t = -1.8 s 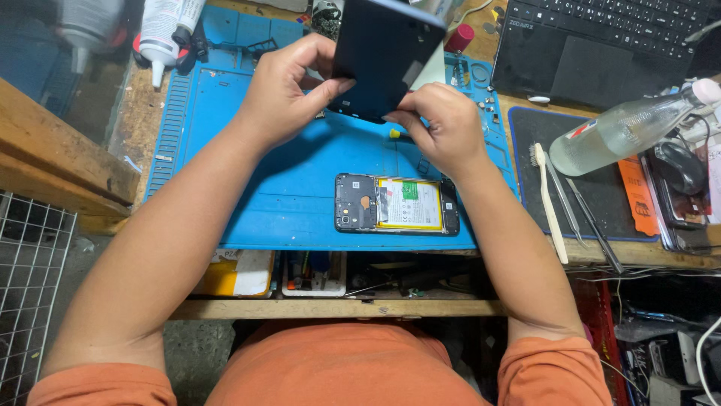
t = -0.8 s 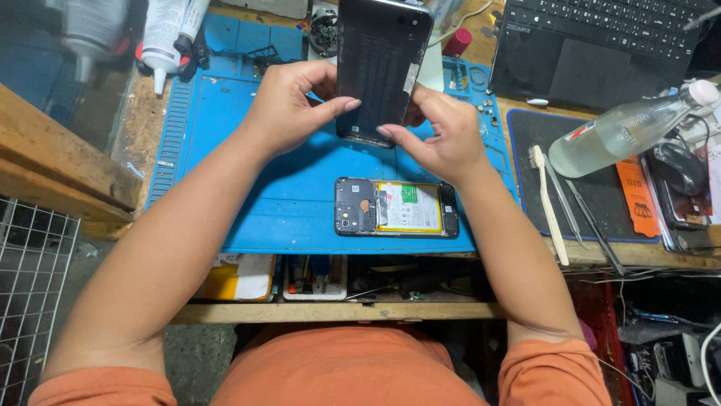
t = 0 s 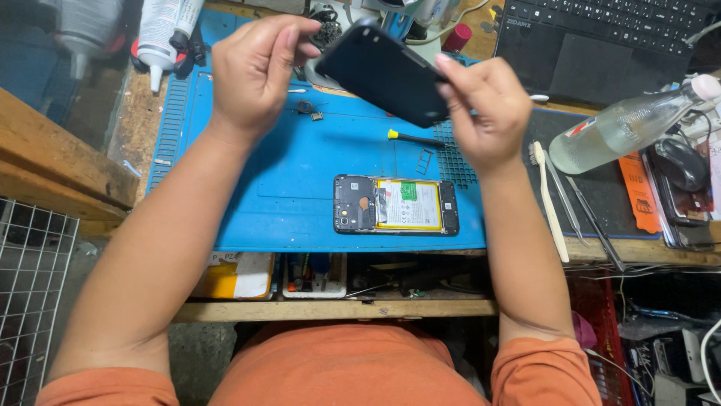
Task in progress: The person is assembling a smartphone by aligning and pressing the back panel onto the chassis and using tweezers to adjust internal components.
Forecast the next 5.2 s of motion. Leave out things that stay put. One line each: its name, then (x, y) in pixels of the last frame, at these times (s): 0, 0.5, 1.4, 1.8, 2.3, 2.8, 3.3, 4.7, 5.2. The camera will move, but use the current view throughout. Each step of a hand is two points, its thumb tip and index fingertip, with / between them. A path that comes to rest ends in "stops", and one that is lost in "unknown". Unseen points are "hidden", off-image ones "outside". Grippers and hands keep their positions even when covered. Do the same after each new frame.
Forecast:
dark phone back panel: (385, 74) (417, 84) (388, 110) (389, 113) (389, 117) (388, 118) (390, 113) stops
left hand: (288, 30)/(311, 25) (339, 97)/(335, 26) (342, 148)/(351, 52) (345, 147)/(347, 65) (343, 151)/(348, 68) (344, 149)/(347, 70) (345, 147)/(346, 66) (344, 148)/(350, 63) (346, 148)/(352, 61)
right hand: (442, 83)/(441, 59) (475, 64)/(477, 58) (446, 85)/(431, 73) (444, 92)/(446, 80) (430, 98)/(435, 90) (434, 98)/(433, 90) (471, 63)/(475, 71) (472, 63)/(473, 65) (436, 91)/(443, 74)

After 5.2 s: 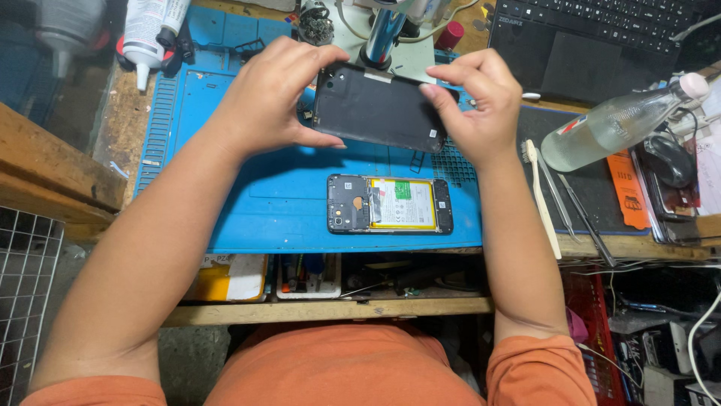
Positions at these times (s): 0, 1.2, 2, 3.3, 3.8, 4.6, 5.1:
dark phone back panel: (379, 107) (390, 107) (398, 106) (396, 98) (403, 82) (420, 173) (407, 192)
left hand: (338, 146)/(343, 58) (333, 116)/(356, 93) (329, 114)/(361, 95) (294, 59)/(299, 48) (294, 58)/(302, 50) (296, 61)/(304, 55) (301, 65)/(310, 60)
right hand: (427, 88)/(434, 71) (397, 134)/(421, 98) (432, 141)/(411, 100) (415, 129)/(412, 87) (421, 116)/(424, 75) (439, 210)/(440, 159) (425, 225)/(424, 178)

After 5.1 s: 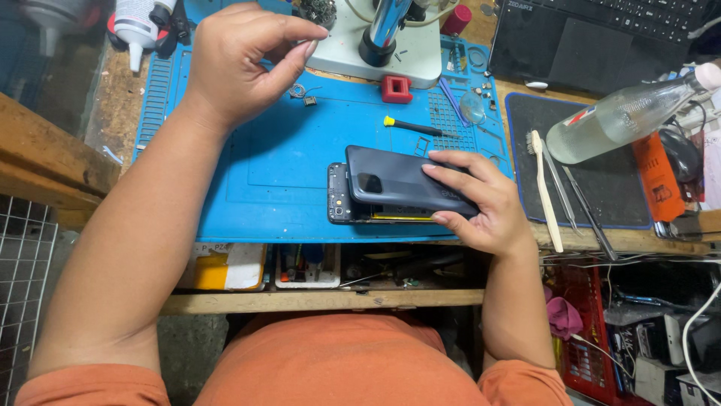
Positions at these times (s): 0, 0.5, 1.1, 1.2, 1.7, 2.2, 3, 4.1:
dark phone back panel: (412, 183) (411, 184) (409, 186) (409, 186) (455, 139) (515, 111) (501, 111) (431, 177)
left hand: (304, 46)/(314, 40) (304, 47)/(314, 41) (303, 47)/(315, 41) (304, 49)/(314, 42) (305, 48)/(315, 41) (307, 54)/(318, 46) (308, 56)/(317, 47) (333, 89)/(336, 77)
right hand: (430, 217)/(430, 169) (426, 218)/(425, 170) (423, 220)/(423, 172) (424, 220)/(424, 172) (469, 178)/(473, 141) (527, 158)/(529, 125) (519, 162)/(516, 129) (445, 217)/(445, 177)

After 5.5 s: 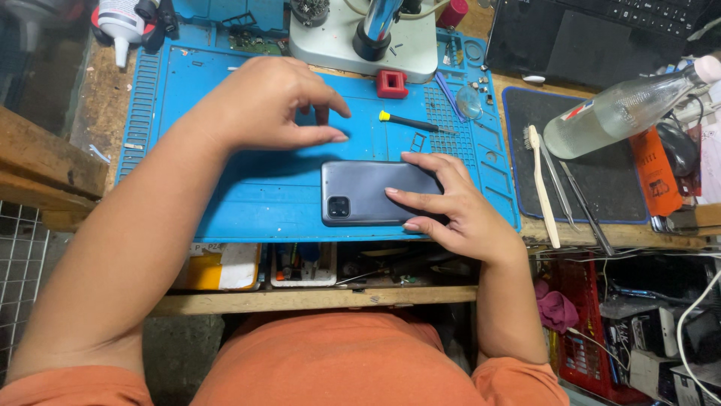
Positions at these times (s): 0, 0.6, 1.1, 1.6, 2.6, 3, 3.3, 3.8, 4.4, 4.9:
dark phone back panel: (384, 193) (386, 192) (385, 194) (387, 195) (387, 211) (395, 214) (389, 213) (373, 188) (376, 187) (365, 205)
phone chassis with yellow-edged battery: (383, 223) (383, 223) (385, 200) (387, 199) (387, 198) (395, 202) (389, 200) (373, 192) (374, 203) (363, 215)
left hand: (338, 142)/(342, 117) (348, 214)/(340, 160) (357, 203)/(347, 157) (356, 195)/(356, 167) (344, 208)/(350, 190) (347, 213)/(349, 197) (348, 210)/(350, 196) (336, 178)/(342, 141) (321, 190)/(334, 134) (345, 226)/(349, 203)
right hand: (407, 230)/(390, 197) (407, 234)/(408, 158) (404, 237)/(409, 160) (416, 207)/(416, 158) (432, 211)/(437, 190) (458, 213)/(460, 199) (460, 212)/(462, 202) (422, 210)/(443, 165) (428, 215)/(415, 194) (410, 225)/(406, 200)

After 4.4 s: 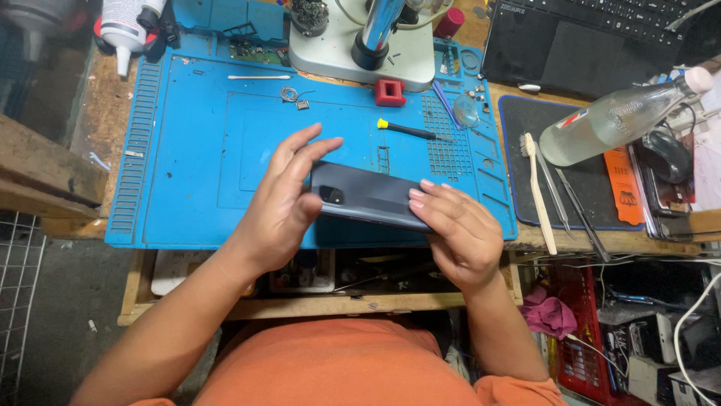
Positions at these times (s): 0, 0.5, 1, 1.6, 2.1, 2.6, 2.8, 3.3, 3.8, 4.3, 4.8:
dark phone back panel: (376, 195) (365, 212) (355, 193) (354, 190) (395, 201) (428, 177) (430, 171) (404, 181) (397, 169) (390, 157) (382, 145)
phone chassis with yellow-edged battery: (374, 211) (363, 222) (352, 200) (351, 191) (389, 201) (404, 181) (408, 176) (394, 186) (387, 170) (380, 155) (372, 139)
left hand: (321, 198)/(334, 142) (345, 234)/(349, 211) (352, 222)/(288, 118) (365, 200)/(324, 132) (378, 223)/(384, 184) (405, 255)/(391, 113) (403, 245)/(412, 118) (393, 217)/(406, 91) (384, 198)/(402, 90) (376, 195)/(392, 86) (371, 197)/(389, 83)
right hand: (427, 222)/(414, 201) (410, 232)/(405, 207) (397, 223)/(401, 204) (373, 305)/(395, 282) (400, 360)/(424, 313) (492, 108)/(446, 127) (487, 126)/(441, 120) (400, 234)/(404, 152) (351, 247)/(379, 178) (347, 245)/(381, 173) (352, 232)/(385, 178)

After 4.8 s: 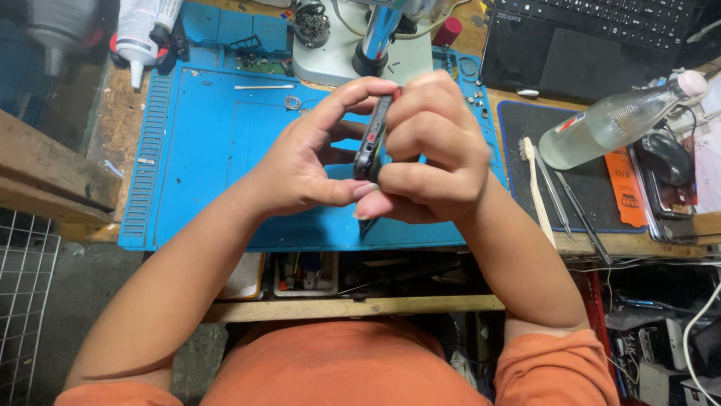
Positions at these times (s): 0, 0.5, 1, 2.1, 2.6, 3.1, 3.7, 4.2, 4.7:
dark phone back panel: (379, 147) (431, 199) (455, 222) (358, 213) (364, 218) stops
phone chassis with yellow-edged battery: (368, 141) (305, 174) (290, 193) (351, 180) stops
silver metal tweezers: (554, 196) (554, 196) (554, 196) (554, 196) (554, 196) (554, 196) (554, 196) (554, 196) (551, 178)
left hand: (369, 198)/(385, 87) (285, 215)/(281, 102) (251, 236)/(231, 148) (319, 253)/(310, 158) (337, 249)/(335, 195) (334, 252)/(332, 197) stops
right hand: (349, 229)/(381, 177) (405, 241)/(465, 204) (464, 260)/(504, 248) (419, 254)/(406, 253) (408, 207)/(388, 193) (463, 136)/(451, 120) (503, 106)/(505, 98) (598, 201)/(601, 191) (556, 204)/(563, 191)

